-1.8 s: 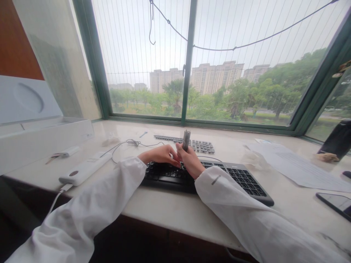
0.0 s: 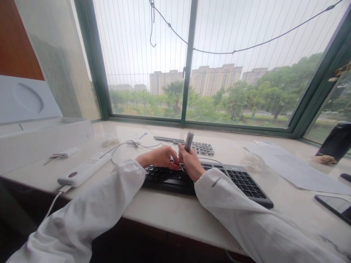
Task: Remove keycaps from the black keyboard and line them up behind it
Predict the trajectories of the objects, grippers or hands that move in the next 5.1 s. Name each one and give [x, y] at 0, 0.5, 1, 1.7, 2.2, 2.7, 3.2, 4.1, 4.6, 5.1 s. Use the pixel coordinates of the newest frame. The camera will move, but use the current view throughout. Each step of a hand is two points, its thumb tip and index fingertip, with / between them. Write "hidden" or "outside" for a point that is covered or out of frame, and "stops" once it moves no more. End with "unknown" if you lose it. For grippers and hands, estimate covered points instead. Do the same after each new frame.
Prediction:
gray keycap puller tool: hidden hidden [188, 144] [189, 144] [186, 146] [184, 146] [181, 147] [180, 148] [186, 144] [211, 130]
left hand: [178, 169]/[179, 167] [177, 170]/[179, 169] [177, 169]/[179, 168] [178, 170]/[179, 168] [179, 170]/[179, 167] [178, 169]/[177, 168] [178, 168]/[178, 166] [177, 167]/[178, 164] [178, 168]/[177, 167] [183, 165]/[183, 161]

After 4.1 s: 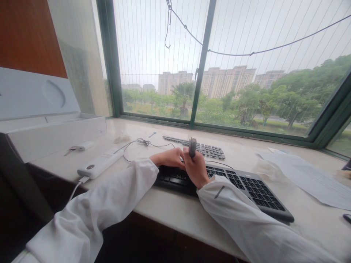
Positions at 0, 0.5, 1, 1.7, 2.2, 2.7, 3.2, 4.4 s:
gray keycap puller tool: [192, 149] [199, 146] [226, 134] [201, 147] [199, 150] [194, 152] [190, 156] [193, 155]
black keycap: hidden hidden hidden hidden [190, 150] [185, 148] [179, 144] [181, 141]
left hand: [188, 168]/[188, 165] [189, 170]/[187, 168] [194, 167]/[193, 163] [194, 156]/[193, 153] [193, 155]/[192, 151] [190, 153]/[189, 150] [181, 146]/[181, 144] [180, 143]/[180, 142]
right hand: [185, 148]/[188, 160] [190, 146]/[191, 158] [215, 135]/[216, 146] [202, 150]/[201, 153] [200, 152]/[201, 156] [196, 154]/[197, 156] [196, 160]/[197, 160] [199, 161]/[198, 158]

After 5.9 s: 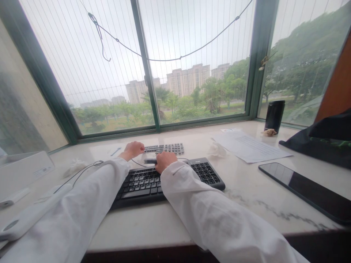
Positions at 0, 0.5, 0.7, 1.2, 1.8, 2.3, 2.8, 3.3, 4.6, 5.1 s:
gray keycap puller tool: [151, 161] [151, 161] [151, 161] [149, 159] [154, 143] [147, 151] [144, 154] [144, 153] [140, 152] [139, 153]
left hand: [143, 151]/[143, 151] [144, 151]/[145, 152] [144, 151]/[145, 152] [143, 157]/[142, 157] [139, 181]/[144, 177] stops
right hand: [157, 165]/[158, 162] [157, 165]/[158, 162] [157, 165]/[158, 162] [155, 162]/[157, 161] [142, 145]/[150, 153] [134, 153]/[144, 159] [132, 156]/[141, 162] [132, 156]/[142, 161] [130, 155]/[140, 162] unknown

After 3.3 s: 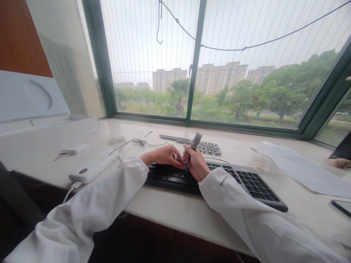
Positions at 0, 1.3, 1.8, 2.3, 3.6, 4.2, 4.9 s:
gray keycap puller tool: [195, 144] [190, 142] [189, 143] [188, 143] stops

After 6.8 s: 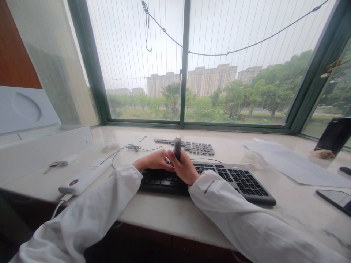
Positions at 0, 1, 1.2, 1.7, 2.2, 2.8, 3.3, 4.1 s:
left hand: [175, 171]/[171, 167] [176, 171]/[173, 167] [175, 171]/[173, 166] [174, 170]/[173, 167] [174, 170]/[173, 168] [176, 171]/[174, 168] [171, 157]/[174, 156] [174, 155]/[176, 152]
right hand: [169, 152]/[172, 159] [168, 151]/[171, 159] [168, 150]/[171, 158] [168, 154]/[170, 159] [167, 156]/[168, 157] [170, 150]/[173, 156] [180, 156]/[175, 151] [182, 154]/[178, 152]

